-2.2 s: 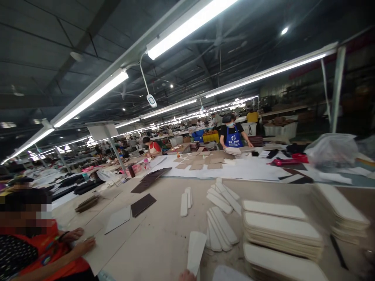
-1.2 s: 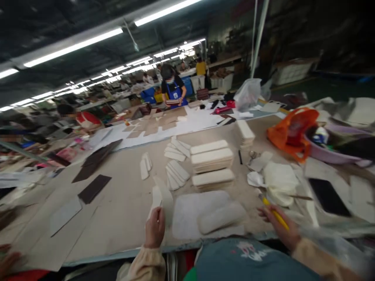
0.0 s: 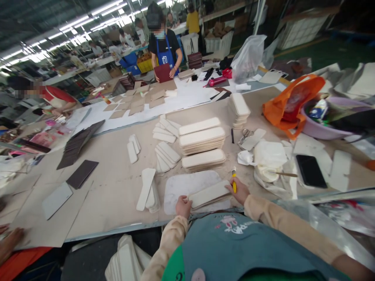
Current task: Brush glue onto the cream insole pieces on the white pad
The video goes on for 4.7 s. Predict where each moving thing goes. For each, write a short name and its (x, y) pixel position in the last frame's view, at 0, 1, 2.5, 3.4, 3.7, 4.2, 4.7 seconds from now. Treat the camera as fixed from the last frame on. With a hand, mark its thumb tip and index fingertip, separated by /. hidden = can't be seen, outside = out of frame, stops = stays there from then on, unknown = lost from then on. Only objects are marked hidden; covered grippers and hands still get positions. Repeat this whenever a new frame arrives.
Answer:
yellow-handled glue brush: (234, 183) (234, 182) (256, 177) (306, 167) (310, 168) (309, 162) (307, 155)
cream insole piece: (208, 194) (210, 194) (216, 180) (241, 180) (251, 182) (246, 179) (243, 176)
tan backing board: (209, 201) (213, 197) (280, 198) outside (356, 227) (349, 216) (358, 200)
left hand: (190, 201)/(187, 198) (190, 201)/(189, 198) (195, 165)/(192, 161) (202, 182)/(201, 178) (211, 184)/(217, 181) (215, 187)/(214, 186) (215, 186)/(212, 183)
right hand: (227, 186)/(231, 185) (229, 188)/(230, 183) (245, 193)/(254, 182) (291, 171)/(301, 169) (291, 172)/(304, 169) (289, 164)/(300, 162) (287, 160)/(300, 157)

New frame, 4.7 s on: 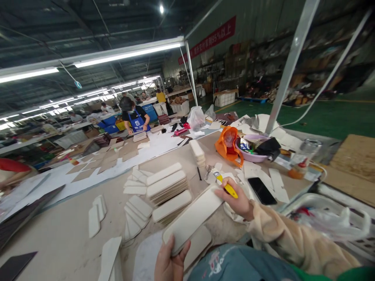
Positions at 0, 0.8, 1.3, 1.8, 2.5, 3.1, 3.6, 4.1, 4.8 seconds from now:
yellow-handled glue brush: (227, 186) (232, 186) (237, 184) (235, 181) (237, 180) (238, 179) (235, 179) (238, 177) (233, 176)
cream insole piece: (193, 217) (198, 218) (204, 220) (206, 219) (212, 216) (216, 211) (213, 214) (215, 209) (213, 211)
tan backing board: (196, 220) (201, 221) (207, 223) (208, 222) (215, 219) (218, 214) (216, 217) (218, 211) (215, 214)
left hand: (174, 237)/(172, 234) (180, 240)/(176, 236) (190, 245)/(182, 235) (195, 245)/(186, 233) (204, 244)/(197, 241) (205, 244)/(201, 240) (204, 243)/(201, 242) (205, 235)/(201, 236) (204, 234)/(200, 232)
right hand: (217, 193)/(225, 188) (222, 191)/(229, 187) (226, 189)/(233, 185) (224, 190)/(231, 183) (225, 186)/(233, 181) (227, 184)/(235, 180) (226, 183)/(233, 180) (230, 180)/(236, 180) (225, 185)/(231, 177)

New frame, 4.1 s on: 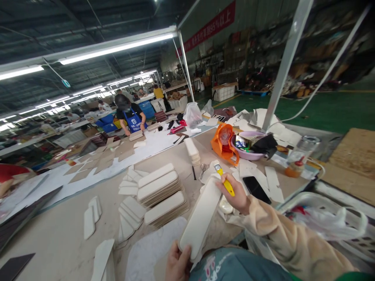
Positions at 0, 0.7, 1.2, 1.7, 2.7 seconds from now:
yellow-handled glue brush: (226, 182) (222, 181) (222, 181) (217, 188) (188, 192)
cream insole piece: (202, 216) (199, 218) (194, 216) (193, 219) (162, 208)
tan backing board: (204, 219) (201, 221) (197, 219) (196, 223) (164, 212)
left hand: (190, 244)/(187, 244) (188, 244)/(186, 240) (175, 242)/(175, 237) (173, 241)/(177, 231) (146, 219)/(147, 222)
right hand: (218, 185)/(224, 184) (213, 190)/(219, 181) (211, 191)/(219, 183) (207, 198)/(215, 190) (180, 196)/(188, 193)

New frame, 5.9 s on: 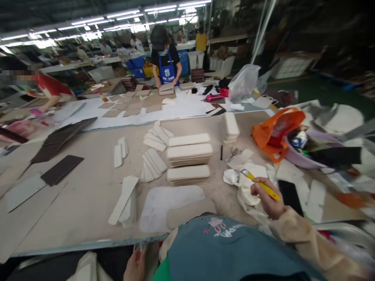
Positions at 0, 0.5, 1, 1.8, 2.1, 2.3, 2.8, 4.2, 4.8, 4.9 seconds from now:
yellow-handled glue brush: (262, 186) (286, 203) (262, 196) (262, 199) (264, 197) (265, 198) (263, 199) (266, 202) (271, 209) (265, 210)
right hand: (256, 185)/(255, 182) (280, 198)/(274, 201) (255, 194)/(253, 197) (254, 196)/(252, 196) (257, 194)/(254, 194) (259, 196)/(256, 195) (255, 197)/(253, 196) (258, 200)/(256, 198) (262, 207)/(259, 203) (260, 210)/(258, 206)

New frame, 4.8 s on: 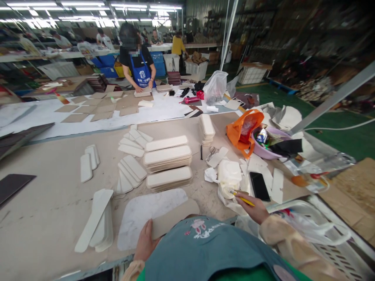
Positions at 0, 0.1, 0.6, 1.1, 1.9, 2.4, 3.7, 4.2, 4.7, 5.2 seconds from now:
yellow-handled glue brush: (244, 200) (240, 201) (252, 201) (214, 210) (161, 225) (166, 222) (163, 226) (180, 220) (203, 209) (200, 207)
left hand: (157, 236)/(151, 220) (156, 238)/(151, 220) (156, 246)/(148, 226) (158, 244)/(154, 221) (154, 243)/(154, 223) (154, 242)/(154, 223) (154, 242)/(154, 223) stops
right hand: (237, 200)/(235, 196) (236, 202)/(234, 199) (249, 199)/(244, 198) (215, 207)/(210, 207) (158, 224)/(159, 227) (165, 219)/(166, 221) (159, 225)/(159, 228) (176, 218)/(177, 221) (199, 207)/(199, 208) (197, 204)/(197, 206)

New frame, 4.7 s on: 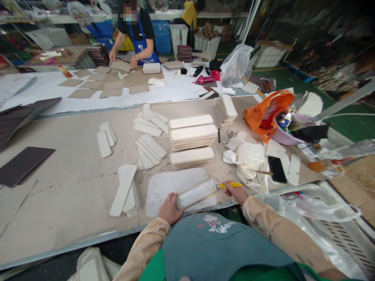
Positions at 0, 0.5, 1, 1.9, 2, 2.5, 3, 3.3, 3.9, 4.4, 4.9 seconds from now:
yellow-handled glue brush: (229, 185) (227, 184) (217, 186) (207, 187) (210, 187) (230, 183) (238, 183) (246, 182) (245, 182) (234, 186) (226, 181)
cream insole piece: (124, 189) (124, 189) (124, 189) (124, 189) (124, 189) (124, 189) (124, 189) (126, 184) (123, 182) (207, 199) (199, 192)
left hand: (182, 210)/(179, 195) (182, 209)/(179, 195) (182, 211)/(179, 196) (182, 211)/(178, 196) (182, 211)/(179, 195) (182, 210)/(179, 196) (168, 200)/(162, 190) (129, 194)/(125, 193) (131, 190)/(132, 188) (197, 197)/(196, 202) (180, 201)/(178, 199)
right hand: (225, 183)/(224, 185) (223, 181)/(222, 183) (216, 183)/(214, 186) (204, 185)/(202, 188) (208, 184)/(207, 187) (226, 180)/(225, 182) (236, 181)/(234, 180) (243, 178)/(243, 181) (242, 180)/(240, 178) (226, 190)/(231, 189) (218, 183)/(223, 184)

